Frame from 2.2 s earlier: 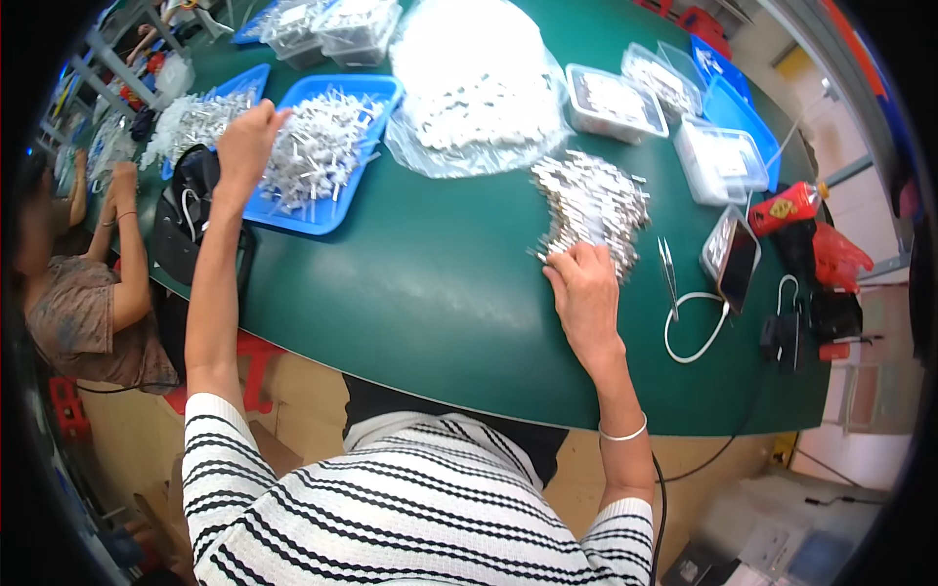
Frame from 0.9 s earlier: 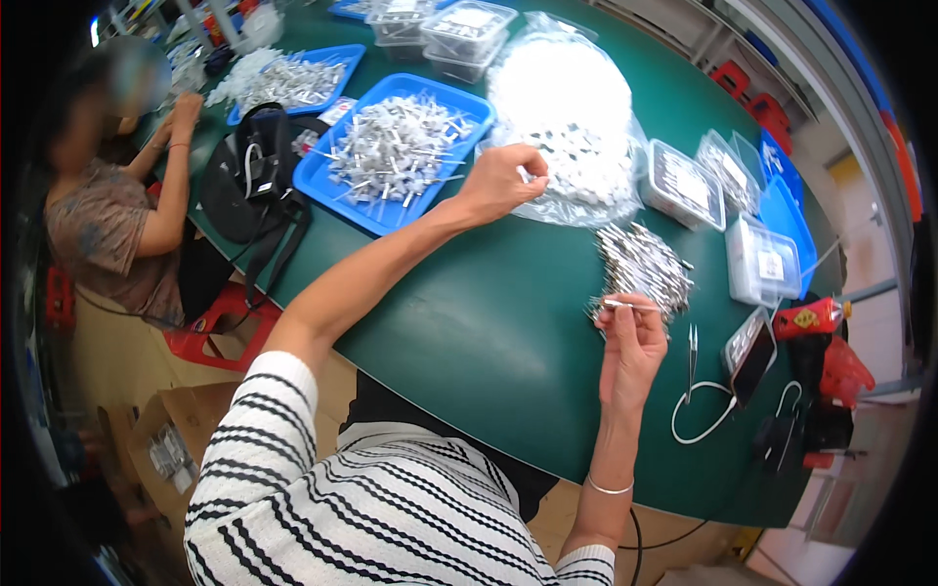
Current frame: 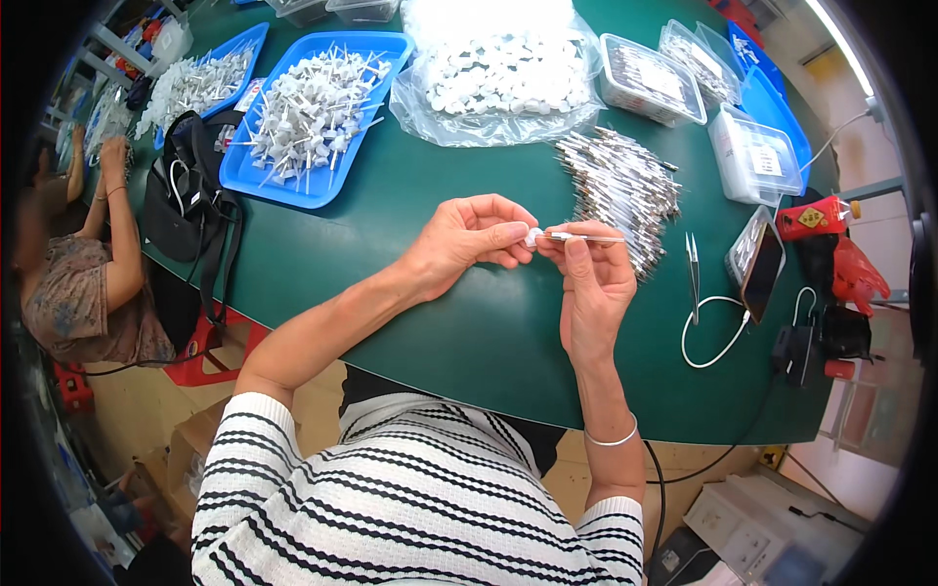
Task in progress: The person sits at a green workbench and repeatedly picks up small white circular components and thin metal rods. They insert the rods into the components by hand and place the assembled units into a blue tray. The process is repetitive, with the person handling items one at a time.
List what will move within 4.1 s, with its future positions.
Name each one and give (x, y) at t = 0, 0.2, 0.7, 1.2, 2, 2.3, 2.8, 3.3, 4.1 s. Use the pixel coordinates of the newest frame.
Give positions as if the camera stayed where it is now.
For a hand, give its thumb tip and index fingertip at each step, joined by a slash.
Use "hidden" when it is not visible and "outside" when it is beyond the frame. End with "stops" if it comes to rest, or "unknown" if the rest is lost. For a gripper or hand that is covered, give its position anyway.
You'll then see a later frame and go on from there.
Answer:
thin metal rod: (580, 237) (580, 237) (588, 245) (581, 249) (574, 250) (574, 251) (568, 251) (566, 251) (556, 253)
right hand: (576, 241)/(572, 230) (574, 240)/(567, 230) (571, 246)/(577, 235) (560, 249)/(568, 241) (553, 247)/(563, 242) (549, 250)/(561, 242) (545, 251)/(558, 243) (541, 250)/(555, 245) (549, 256)/(545, 249)

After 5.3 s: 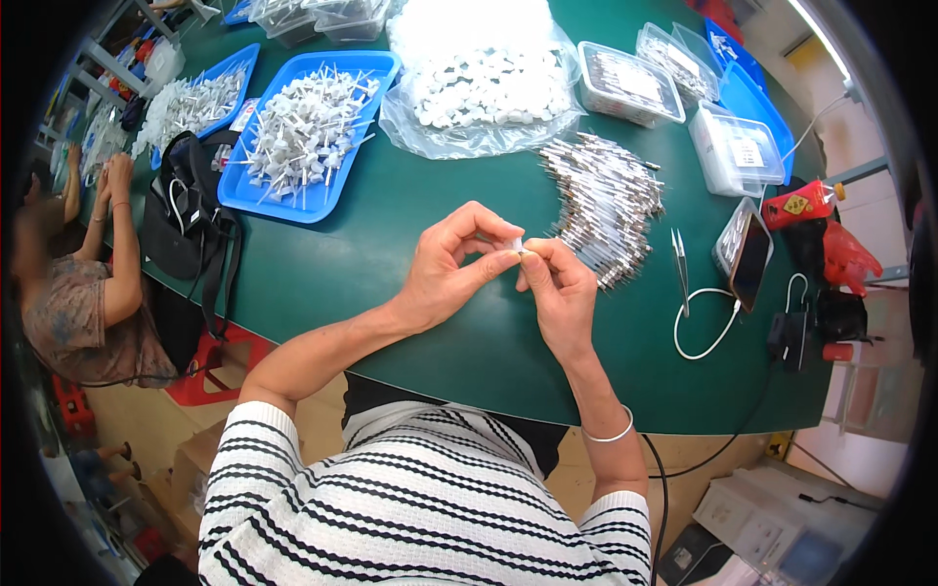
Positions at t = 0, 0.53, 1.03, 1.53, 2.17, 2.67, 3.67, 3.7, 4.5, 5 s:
small white round cap: (516, 246) (523, 245) (514, 249) (277, 125) hidden hidden hidden hidden hidden hidden
thin metal rod: hidden hidden hidden hidden hidden (579, 237) (554, 231) stops
left hand: (511, 256)/(515, 236) (514, 250)/(521, 228) (507, 235)/(509, 239) (317, 100)/(321, 103) (350, 108)/(354, 99) (453, 116)/(454, 114) (509, 236)/(522, 226) (509, 237)/(522, 226) (510, 241)/(522, 232) (503, 237)/(516, 227)
right hand: (525, 254)/(517, 256) (526, 255)/(521, 243) (517, 263)/(527, 253) (614, 278)/(615, 271) (589, 276)/(593, 271) (573, 244)/(574, 231) (553, 231)/(551, 220) (552, 231)/(549, 220) (559, 236)/(553, 230) (556, 237)/(551, 229)

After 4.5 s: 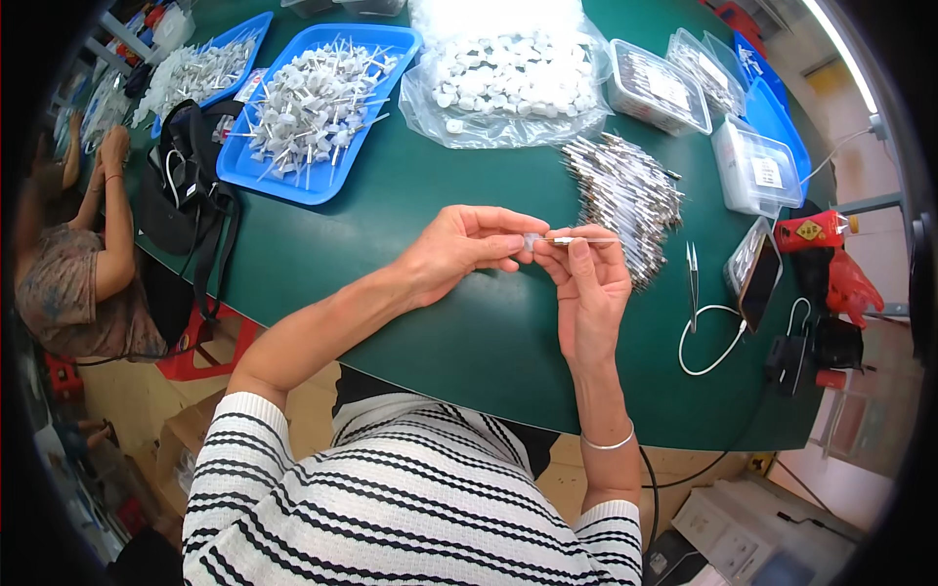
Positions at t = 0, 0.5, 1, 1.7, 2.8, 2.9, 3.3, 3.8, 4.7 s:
thin metal rod: (583, 240) (581, 241) (581, 246) (579, 248) hidden hidden (572, 253) stops
right hand: (580, 242)/(574, 234) (576, 243)/(571, 234) (565, 248)/(568, 238) (559, 249)/(564, 239) unknown

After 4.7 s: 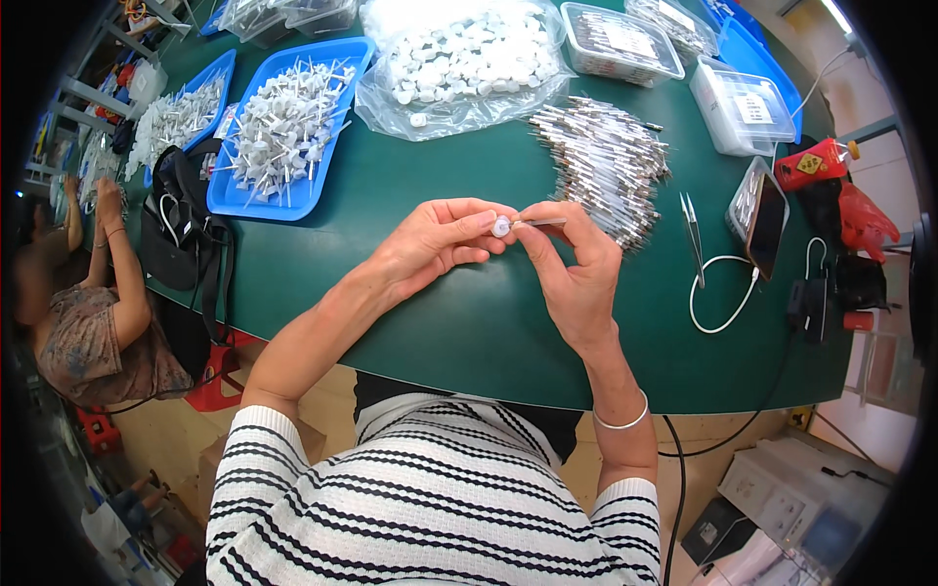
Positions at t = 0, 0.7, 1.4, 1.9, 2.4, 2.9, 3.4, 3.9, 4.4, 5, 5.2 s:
thin metal rod: (541, 221) (540, 223) (535, 226) (525, 226) (521, 237) (526, 228) (523, 229) (521, 230) (518, 230) hidden hidden
left hand: (489, 213)/(509, 215) (489, 213)/(509, 215) (491, 216)/(506, 212) (496, 226)/(504, 201) (494, 235)/(502, 220) (500, 236)/(505, 214) (497, 233)/(509, 205) (490, 213)/(505, 217) (489, 208)/(504, 214) (234, 120)/(231, 114) (236, 123)/(233, 119)
right hand: (518, 228)/(528, 217) (520, 230)/(527, 218) (517, 232)/(518, 218) (523, 236)/(525, 231) (520, 242)/(525, 240) (524, 233)/(520, 233) (519, 231)/(514, 225) (508, 239)/(514, 228) (508, 236)/(511, 226) (629, 251)/(631, 245) (615, 253)/(617, 249)

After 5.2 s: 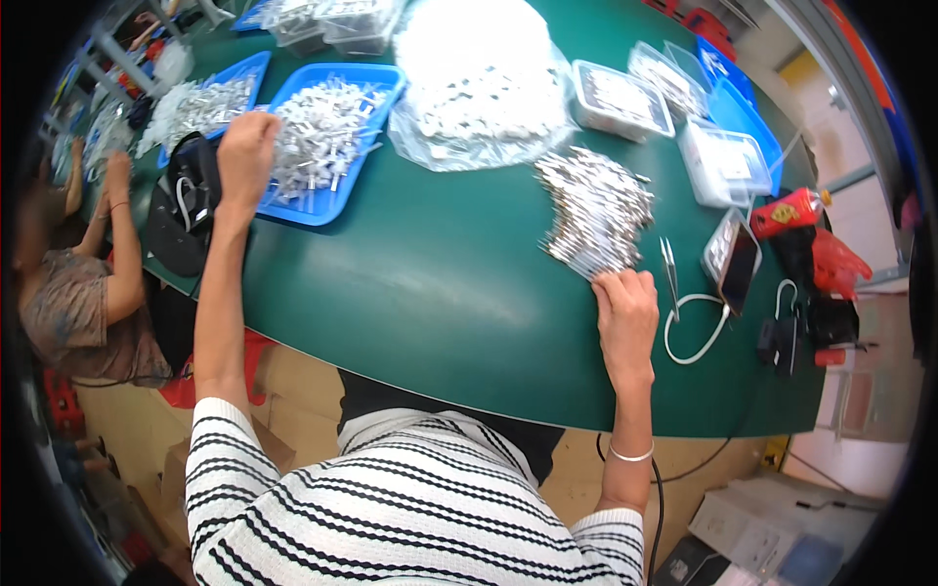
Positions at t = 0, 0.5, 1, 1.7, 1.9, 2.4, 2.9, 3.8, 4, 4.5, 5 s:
thin metal rod: hidden (581, 287) (564, 244) (569, 246) (568, 247) (565, 250) (557, 252) (549, 252) stops
left hand: (272, 122)/(270, 117) (437, 151)/(438, 145) (502, 251)/(504, 243) (504, 246)/(518, 239) (506, 249)/(521, 242) (508, 253)/(523, 247) stops
right hand: (601, 287)/(603, 283) (597, 297)/(601, 294) (568, 248)/(563, 230) (550, 251)/(558, 243) (546, 251)/(555, 245) (539, 251)/(550, 249) (532, 252)/(545, 252) stops

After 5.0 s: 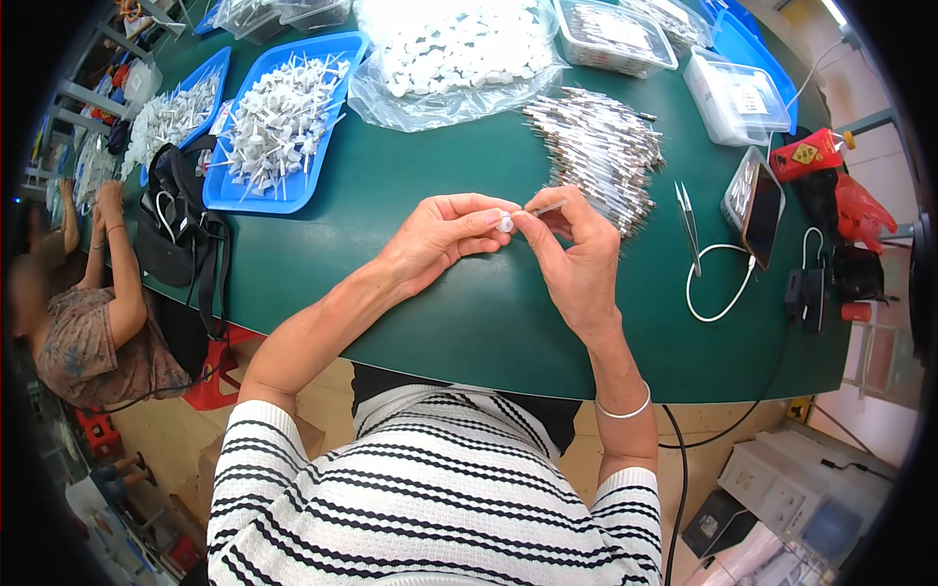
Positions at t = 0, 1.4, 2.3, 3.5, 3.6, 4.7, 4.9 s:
small white round cap: (506, 223) (503, 215) (500, 218) (507, 225) (507, 224) (426, 190) hidden
thin metal rod: (544, 209) (542, 218) (515, 227) hidden hidden (459, 193) hidden
left hand: (495, 210)/(512, 210) (491, 208)/(505, 199) (490, 222)/(499, 207) (498, 237)/(504, 214) (497, 235)/(504, 211) (410, 164)/(415, 179) (235, 116)/(229, 119)
right hand: (521, 216)/(535, 211) (516, 218)/(525, 209) (518, 232)/(522, 229) (514, 237)/(507, 227) (514, 236)/(509, 225) (538, 239)/(538, 216) (620, 243)/(622, 231)

